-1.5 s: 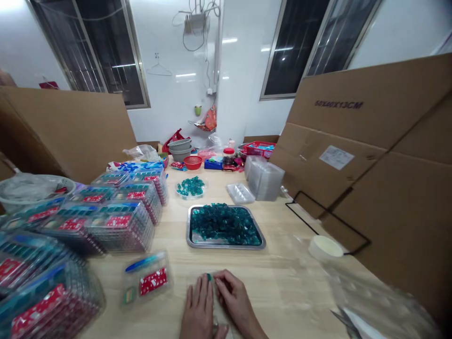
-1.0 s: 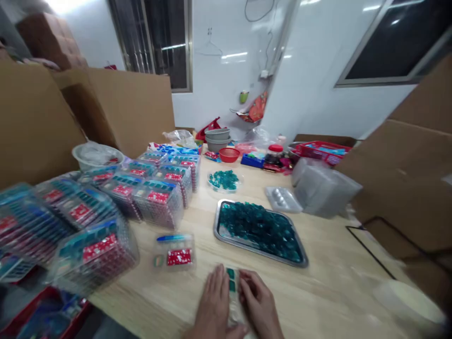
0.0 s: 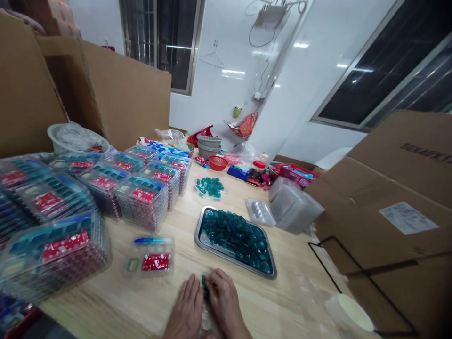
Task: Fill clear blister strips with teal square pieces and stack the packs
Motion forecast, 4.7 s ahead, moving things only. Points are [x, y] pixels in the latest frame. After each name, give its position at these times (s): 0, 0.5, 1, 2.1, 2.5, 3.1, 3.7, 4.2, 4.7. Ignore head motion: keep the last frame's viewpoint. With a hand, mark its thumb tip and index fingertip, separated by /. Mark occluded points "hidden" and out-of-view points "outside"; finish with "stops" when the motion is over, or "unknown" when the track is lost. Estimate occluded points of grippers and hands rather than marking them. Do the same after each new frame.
teal square piece: hidden hidden hidden [213, 314] [223, 324] [206, 325] [205, 294] [206, 293] hidden
teal square piece: hidden hidden hidden [195, 323] [192, 323] hidden hidden hidden [190, 302]
left hand: [211, 329]/[204, 288] [212, 325]/[209, 282] [209, 299]/[208, 271] [203, 317]/[203, 310] [194, 324]/[195, 315] [205, 325]/[202, 323] [197, 287]/[202, 291] [200, 284]/[202, 292] [191, 263]/[202, 268]
right hand: [209, 279]/[206, 288] [223, 239]/[220, 237] [227, 253]/[229, 251] [218, 320]/[221, 318] [228, 331]/[223, 315] [210, 326]/[214, 324] [212, 295]/[210, 299] [211, 294]/[206, 299] [201, 298]/[197, 292]

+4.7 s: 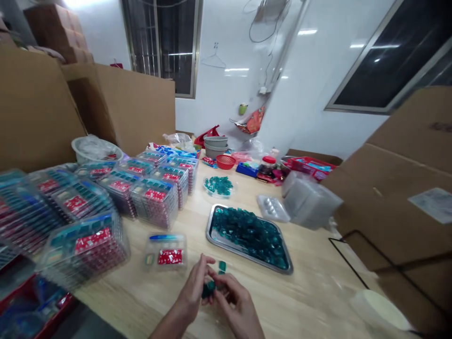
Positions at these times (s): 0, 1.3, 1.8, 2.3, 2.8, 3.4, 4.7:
teal square piece: [209, 287] [230, 295] [225, 299] stops
teal square piece: [205, 293] [218, 301] hidden hidden hidden hidden [223, 303]
left hand: [203, 255]/[215, 262] [217, 300]/[216, 290] [220, 295]/[221, 293] [227, 294]/[220, 296] [212, 298]/[219, 300] [215, 273]/[218, 280] [223, 310]/[221, 294]
right hand: [216, 289]/[212, 284] [238, 290]/[238, 294] [229, 297]/[231, 296] [227, 298]/[230, 301] [226, 300]/[227, 305] [229, 296]/[224, 302] [223, 310]/[230, 306]

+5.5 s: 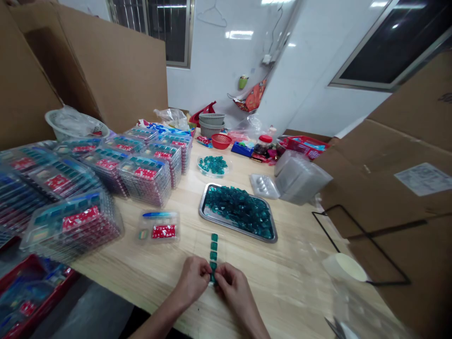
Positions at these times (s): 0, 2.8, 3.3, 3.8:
clear blister tray: [213, 258] [158, 224] [162, 227] [78, 218]
clear pack with blue pen and red card: [159, 227] [162, 228] [167, 230] [93, 221]
teal square piece: [214, 237] [173, 219] [179, 221] [113, 198]
teal square piece: [214, 246] [165, 220] [171, 222] [98, 204]
teal square piece: [213, 255] [157, 220] [162, 223] [81, 209]
teal square piece: [213, 266] [151, 221] [156, 224] [68, 215]
teal square piece: [213, 277] [145, 221] [149, 224] [54, 221]
left hand: [207, 277]/[213, 277] [138, 228]/[144, 223] [144, 232]/[145, 220] [49, 233]/[51, 218]
right hand: [214, 272]/[217, 279] [176, 218]/[177, 223] unknown

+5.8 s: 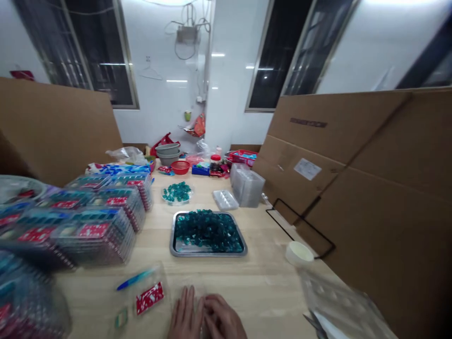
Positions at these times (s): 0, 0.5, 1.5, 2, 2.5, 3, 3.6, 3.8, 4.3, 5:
clear blister tray: [201, 311] [188, 325] stops
teal square piece: hidden hidden hidden [185, 268] [187, 285] [190, 287] [187, 287] [186, 282] stops
left hand: [195, 319]/[200, 297] [197, 315]/[198, 302] [213, 335]/[201, 297] [186, 288]/[187, 278] [195, 275]/[192, 269] [191, 280]/[194, 278] [193, 287]/[197, 281] [192, 286]/[196, 280] unknown

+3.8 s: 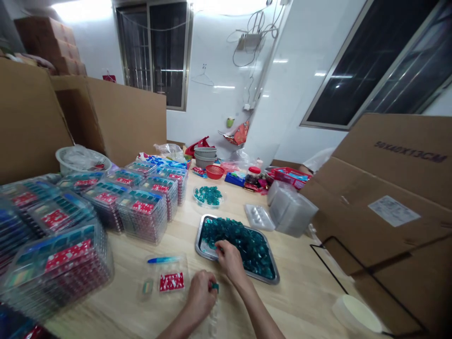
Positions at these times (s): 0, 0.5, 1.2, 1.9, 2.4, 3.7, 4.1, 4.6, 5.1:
teal square piece: hidden hidden hidden hidden hidden hidden hidden [219, 278] [220, 291]
right hand: [221, 252]/[215, 251] [222, 253]/[217, 249] [219, 284]/[220, 282] [218, 294]/[217, 283] [221, 288]/[223, 282] [229, 266]/[224, 265] [229, 247]/[225, 246] [221, 281]/[224, 277] [217, 293]/[223, 291]

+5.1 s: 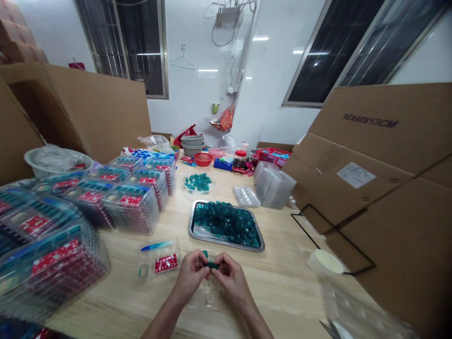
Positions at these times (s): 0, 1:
left hand: [211, 270]/[207, 263] [208, 256]/[202, 260]

